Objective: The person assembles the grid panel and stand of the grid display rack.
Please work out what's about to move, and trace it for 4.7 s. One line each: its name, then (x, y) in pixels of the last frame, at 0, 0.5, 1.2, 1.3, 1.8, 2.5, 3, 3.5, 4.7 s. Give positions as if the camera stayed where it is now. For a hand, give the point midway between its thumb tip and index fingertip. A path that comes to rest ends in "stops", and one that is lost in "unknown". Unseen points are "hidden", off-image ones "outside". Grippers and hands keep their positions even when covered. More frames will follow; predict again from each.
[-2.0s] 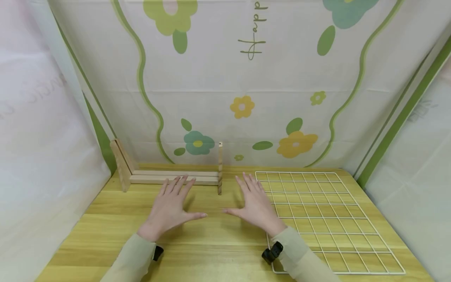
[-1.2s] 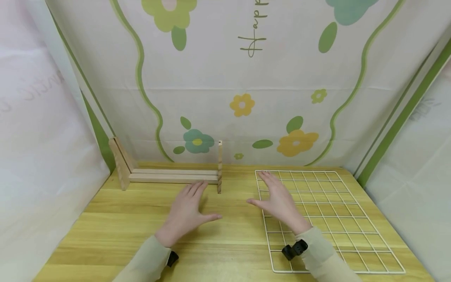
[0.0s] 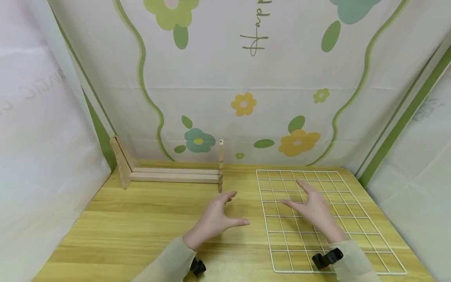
white wire grid panel: (314, 209) (314, 209) (314, 209) (314, 209) (314, 209) (314, 209) (309, 209) (308, 209) (300, 206)
left hand: (243, 208) (254, 211) (265, 215) (265, 215) (267, 217) (269, 222) (265, 219) (260, 213) (250, 208)
right hand: (292, 190) (305, 194) (330, 195) (334, 194) (351, 197) (357, 203) (352, 204) stops

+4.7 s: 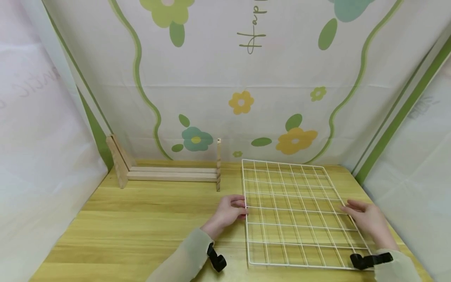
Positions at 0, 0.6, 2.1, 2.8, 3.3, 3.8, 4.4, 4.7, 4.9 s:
white wire grid panel: (297, 204) (297, 200) (300, 184) (306, 178) (309, 180) stops
left hand: (248, 206) (245, 202) (243, 188) stops
right hand: (348, 204) (350, 204) (360, 187) (369, 182) (374, 182) (386, 175) (374, 170) (355, 169) (345, 169)

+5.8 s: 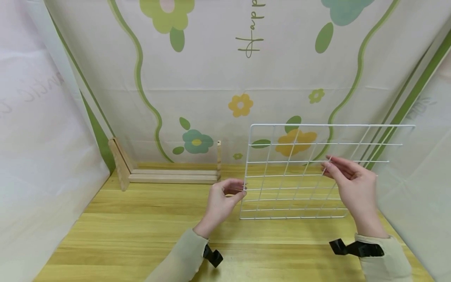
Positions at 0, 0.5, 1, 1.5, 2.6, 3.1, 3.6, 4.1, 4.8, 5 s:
white wire grid panel: (309, 182) (308, 182) (310, 183) (310, 184) (300, 197) (293, 203) stops
left hand: (246, 190) (246, 190) (246, 191) (239, 194) (192, 186) (168, 172) (146, 164) (125, 162) (109, 153) (109, 153)
right hand: (330, 162) (327, 161) (327, 165) (327, 166) (322, 179) (312, 183) stops

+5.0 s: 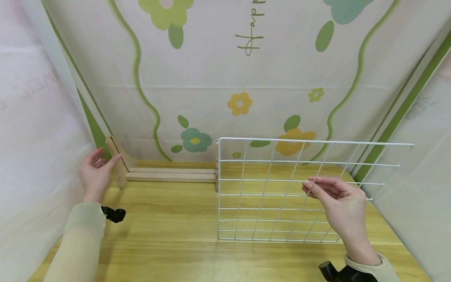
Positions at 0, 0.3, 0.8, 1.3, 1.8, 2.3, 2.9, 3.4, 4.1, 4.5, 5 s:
wooden rack stand: (171, 175) (171, 175) (172, 176) (181, 179) (186, 181) (187, 180) (186, 180) (187, 181) (199, 181) (208, 183) (217, 186)
left hand: (106, 152) (108, 152) (112, 153) (115, 157) (120, 152) (122, 149) (119, 150) (120, 150) (132, 150) (142, 150) (156, 151)

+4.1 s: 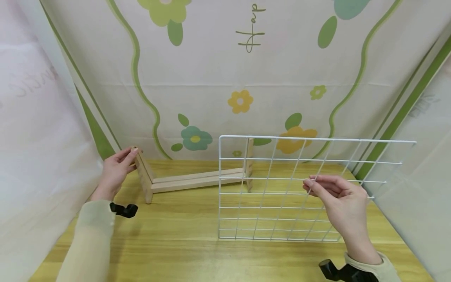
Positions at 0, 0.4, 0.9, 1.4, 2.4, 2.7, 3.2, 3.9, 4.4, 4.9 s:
wooden rack stand: (199, 180) (209, 182) (217, 185) (227, 188) (253, 198) (253, 200) (253, 201) (242, 200) stops
left hand: (132, 149) (142, 149) (156, 150) (170, 152) (197, 160) (199, 164) (199, 167) (184, 167) stops

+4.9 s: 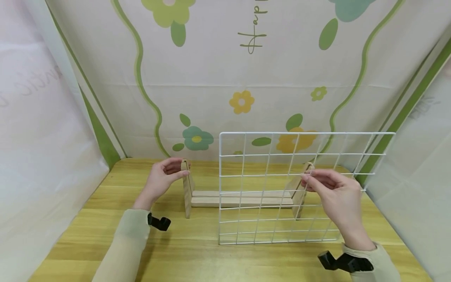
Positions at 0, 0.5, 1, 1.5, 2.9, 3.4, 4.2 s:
white wire grid panel: (292, 197) (290, 192) (289, 191) (287, 188) (282, 169) (276, 157) (273, 141)
right hand: (307, 177) (303, 171) (302, 169) (300, 165) (295, 141) (289, 127) (287, 109)

